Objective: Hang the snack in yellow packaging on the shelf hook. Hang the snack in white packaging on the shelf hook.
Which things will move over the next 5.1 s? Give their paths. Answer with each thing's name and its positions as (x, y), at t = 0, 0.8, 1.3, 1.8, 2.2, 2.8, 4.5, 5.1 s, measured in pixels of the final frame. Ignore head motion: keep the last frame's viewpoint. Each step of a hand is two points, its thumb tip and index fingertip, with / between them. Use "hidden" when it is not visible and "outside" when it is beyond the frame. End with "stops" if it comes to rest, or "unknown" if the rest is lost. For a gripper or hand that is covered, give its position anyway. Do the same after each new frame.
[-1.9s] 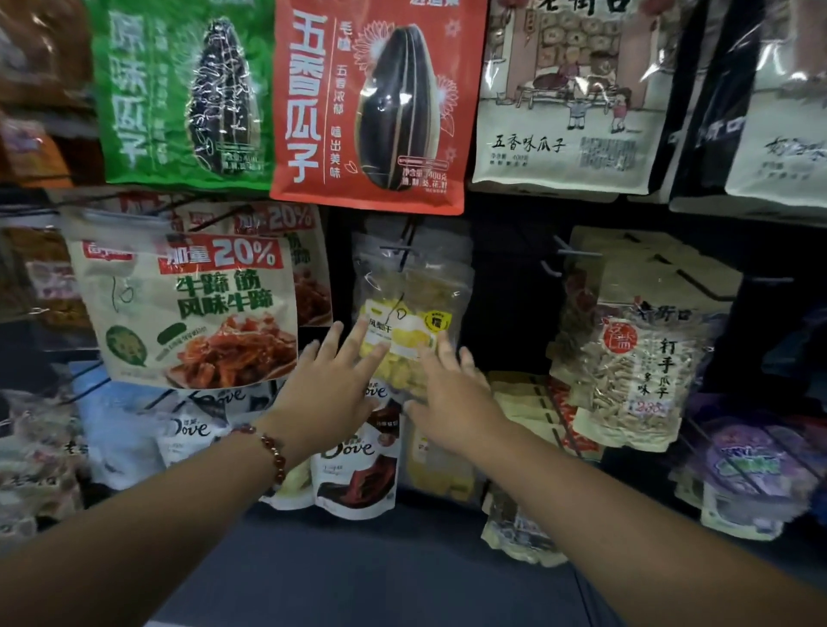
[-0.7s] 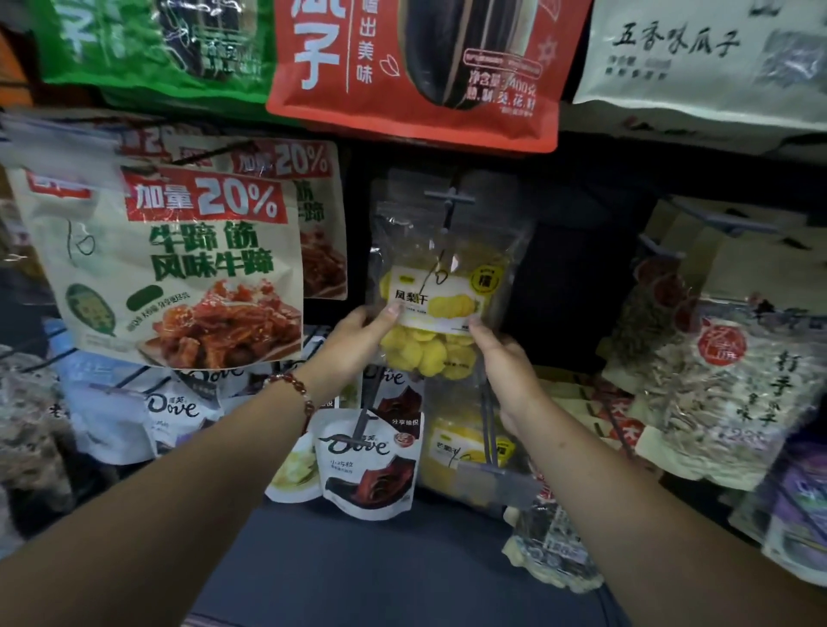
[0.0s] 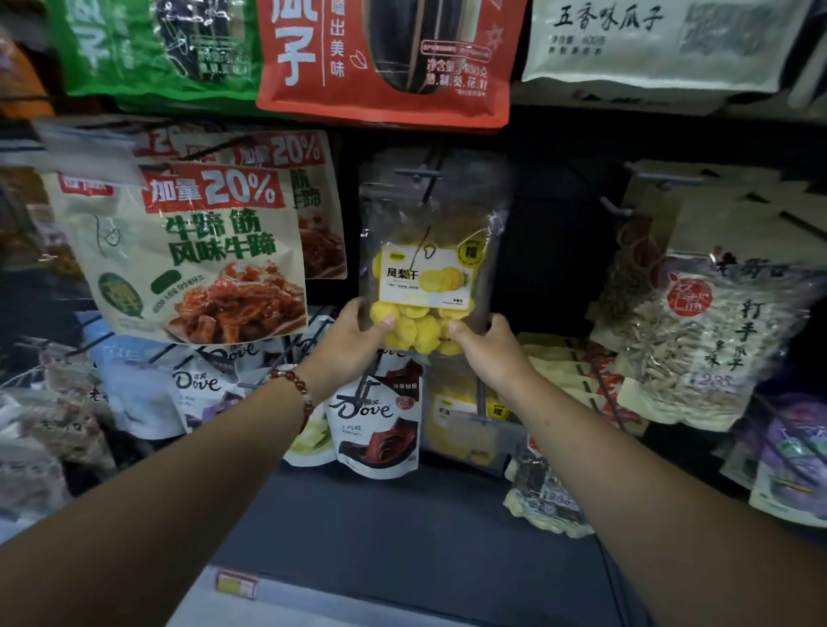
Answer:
white and red Dove chocolate pouch: (375, 421) (375, 421) (375, 421) (382, 384) (391, 373) stops
white and pale green Dove chocolate pouch: (310, 427) (310, 427) (310, 427) (310, 427) (310, 427) (310, 427) (312, 374) (317, 376)
left hand: (394, 312)/(366, 296) (302, 564)/(297, 462) (355, 491)/(350, 424) (382, 411)/(382, 363) unknown
right hand: (449, 316)/(484, 312) (379, 607)/(380, 475) (358, 506)/(377, 433) (384, 426)/(395, 375) (392, 404)/(406, 365) (376, 432)/(399, 390) (321, 387)/(328, 368) (297, 449)/(327, 401)

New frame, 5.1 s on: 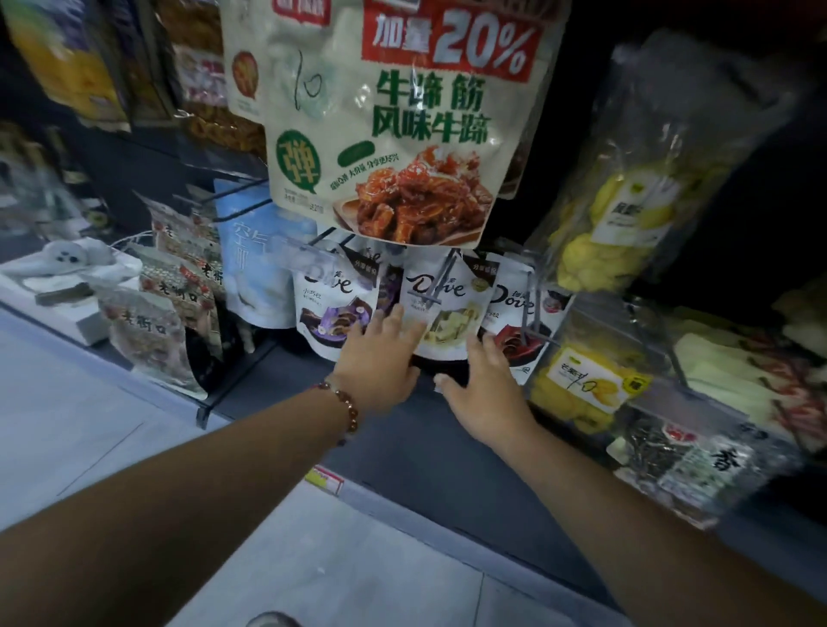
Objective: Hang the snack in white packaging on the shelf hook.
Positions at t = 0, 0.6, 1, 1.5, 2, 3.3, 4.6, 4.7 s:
white and purple Dove chocolate pouch: (336, 300) (336, 300) (337, 291) (355, 282) (357, 280) (352, 288) (345, 300) (345, 300)
left hand: (417, 363)/(421, 310) (319, 380)/(323, 317) (320, 339)/(327, 287) (346, 309)/(338, 265) (349, 294)/(313, 268) (341, 303)/(332, 291) (264, 290)/(248, 194) (292, 245)/(278, 134)
right hand: (435, 372)/(466, 329) (321, 383)/(345, 319) (319, 345)/(339, 301) (348, 319)/(362, 278) (366, 301)/(381, 290) (336, 305)/(347, 305) (319, 354)/(367, 249) (333, 302)/(389, 192)

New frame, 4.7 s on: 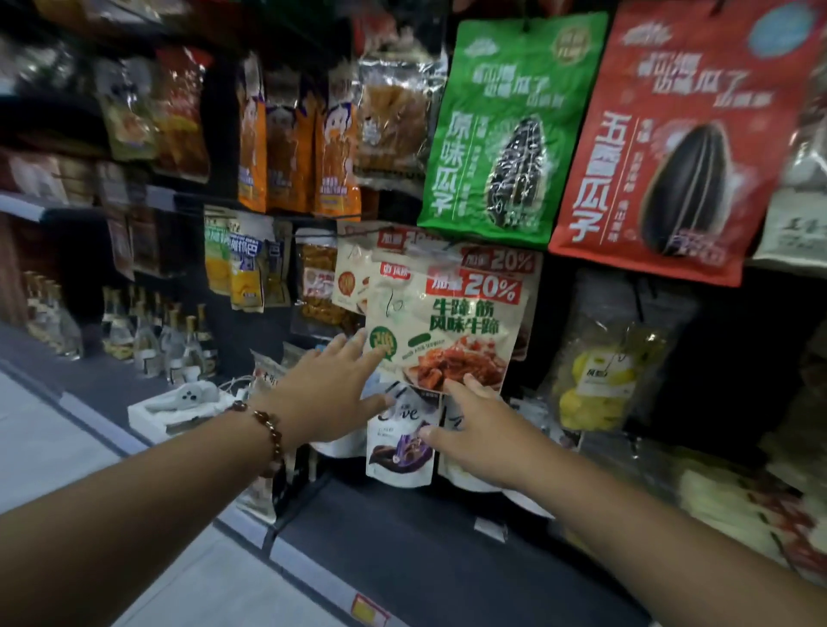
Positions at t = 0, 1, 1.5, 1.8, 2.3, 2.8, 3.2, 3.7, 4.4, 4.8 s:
white beef tendon snack bag with green lettering: (448, 321) (473, 304) (471, 301) (477, 300) (471, 298) stops
left hand: (395, 394)/(388, 338) (455, 306)/(441, 275) (433, 316)/(404, 305) (433, 306)/(417, 308) (436, 328)/(403, 312) (419, 353)/(398, 318) (475, 395)/(452, 343) (590, 414)/(550, 360) (564, 350)/(551, 355) (581, 354)/(584, 372)
right hand: (418, 424)/(443, 367) (473, 327)/(492, 308) (492, 321)/(534, 342) (487, 322)/(499, 342) (485, 336)/(521, 351) (458, 395)/(491, 349) (522, 415)/(540, 373) (641, 431)/(658, 403) (641, 375)/(637, 389) (656, 388)/(656, 401)

